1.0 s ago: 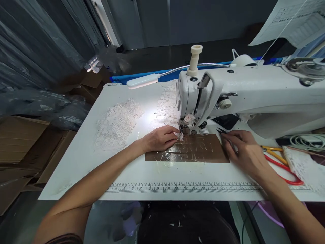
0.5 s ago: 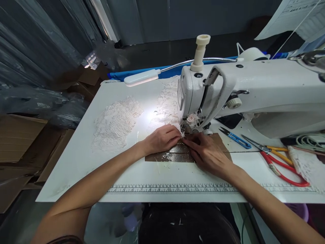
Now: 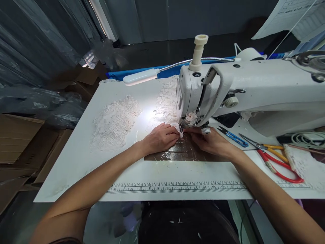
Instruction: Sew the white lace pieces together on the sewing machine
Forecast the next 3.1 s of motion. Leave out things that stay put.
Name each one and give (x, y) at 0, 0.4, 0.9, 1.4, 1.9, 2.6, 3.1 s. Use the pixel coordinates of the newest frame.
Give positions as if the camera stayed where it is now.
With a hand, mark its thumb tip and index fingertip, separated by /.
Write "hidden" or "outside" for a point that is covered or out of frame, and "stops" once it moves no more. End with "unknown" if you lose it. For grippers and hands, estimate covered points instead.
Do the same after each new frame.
white lace piece: (175, 128) (175, 128) (174, 128) (172, 127) (171, 122) (170, 121) (171, 114)
left hand: (179, 139)/(179, 139) (178, 139)/(179, 139) (178, 139)/(177, 139) (177, 141)/(179, 140) (176, 141)/(178, 136) (176, 139)/(180, 131) (180, 114)/(182, 113)
right hand: (193, 138)/(183, 133) (191, 141)/(181, 136) (191, 143)/(181, 138) (190, 143)/(180, 137) (188, 141)/(182, 135) (201, 137)/(199, 131) (201, 146)/(197, 138)

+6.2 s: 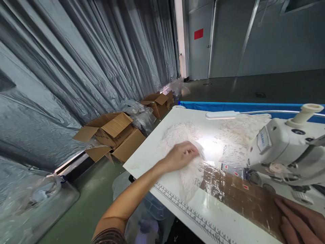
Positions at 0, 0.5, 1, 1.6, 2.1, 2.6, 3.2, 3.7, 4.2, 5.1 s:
white lace piece: (197, 157) (217, 195) stops
stack of white lace pieces: (178, 138) (178, 138) (178, 138) (170, 138) (170, 137) (172, 138) (173, 137) (171, 136) (174, 135) (185, 135)
left hand: (198, 157)/(198, 159) (169, 141)/(169, 136) (169, 163)/(172, 154) (169, 163)/(171, 154) (169, 162)/(171, 154) (169, 163)/(171, 154) (164, 154)/(166, 146) (163, 140)/(161, 137) (163, 134)/(160, 136) (205, 162)/(208, 161)

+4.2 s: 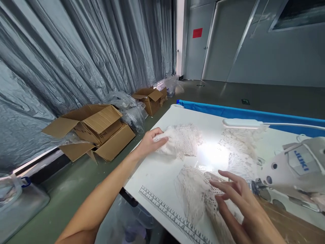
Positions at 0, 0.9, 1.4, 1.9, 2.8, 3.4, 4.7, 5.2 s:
white lace piece: (221, 207) (221, 207) (230, 218) outside (238, 200) (238, 199) (235, 198) (238, 201)
stack of white lace pieces: (180, 141) (189, 140) stops
left hand: (169, 140)/(163, 141) (218, 177)/(220, 174) (240, 196)/(233, 197) outside (243, 177)/(243, 173) (259, 216)/(259, 196) (260, 208)/(261, 207) (259, 212)/(263, 217)

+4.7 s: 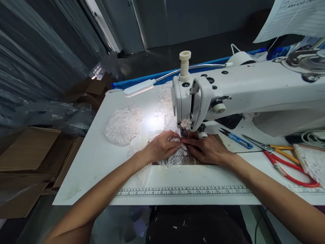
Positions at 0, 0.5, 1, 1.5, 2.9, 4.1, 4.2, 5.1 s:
white lace piece: (174, 149) (176, 150) (175, 151) (175, 151) (175, 150) (174, 146) (174, 145) (173, 141)
left hand: (180, 147)/(182, 146) (179, 151)/(182, 153) (179, 151)/(180, 152) (179, 151)/(182, 150) (179, 150)/(179, 148) (181, 145)/(182, 139) stops
right hand: (190, 147)/(181, 140) (189, 150)/(180, 141) (190, 149)/(182, 141) (190, 150)/(179, 143) (192, 155)/(182, 153) (191, 154)/(182, 149) stops

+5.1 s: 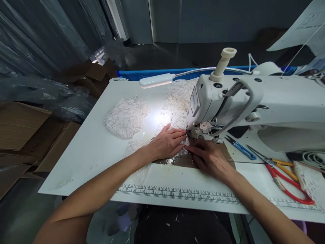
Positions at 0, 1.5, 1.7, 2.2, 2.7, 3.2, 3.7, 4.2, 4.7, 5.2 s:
blue thread snips: (242, 149) (242, 149) (242, 149) (242, 148) (241, 151) (200, 139) (192, 135) (191, 135) (219, 145) (233, 141)
white lace piece: (179, 141) (178, 137) (177, 134) (175, 134) (174, 131) (173, 133) (172, 132) (172, 133) (177, 140) (176, 138)
left hand: (185, 147)/(187, 139) (186, 139)/(187, 136) (185, 136)/(184, 131) (182, 154)/(184, 152) (185, 145)/(192, 145) (188, 139)/(184, 131) (185, 138)/(184, 130) (186, 138)/(185, 129) (184, 133)/(182, 133) (184, 133)/(186, 133)
right hand: (195, 155)/(185, 149) (196, 150)/(186, 140) (205, 144)/(200, 138) (242, 151)/(237, 141) (242, 153)/(241, 155) (198, 144)/(198, 147) (191, 137)/(194, 137) (189, 137)/(192, 137) (218, 152)/(217, 155) (214, 149)/(210, 146)

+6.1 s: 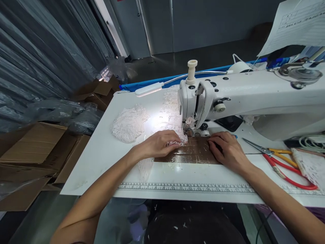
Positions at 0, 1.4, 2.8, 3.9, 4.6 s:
white lace piece: (173, 137) (173, 132) (173, 133) (174, 129) (173, 125)
left hand: (180, 148)/(183, 148) (183, 138)/(182, 140) (182, 142)/(181, 144) (181, 142)/(182, 140) (182, 143)/(183, 135)
right hand: (211, 144)/(208, 142) (193, 142)/(186, 137) (195, 145)/(185, 140) (192, 145)/(185, 138) (201, 134)/(199, 134)

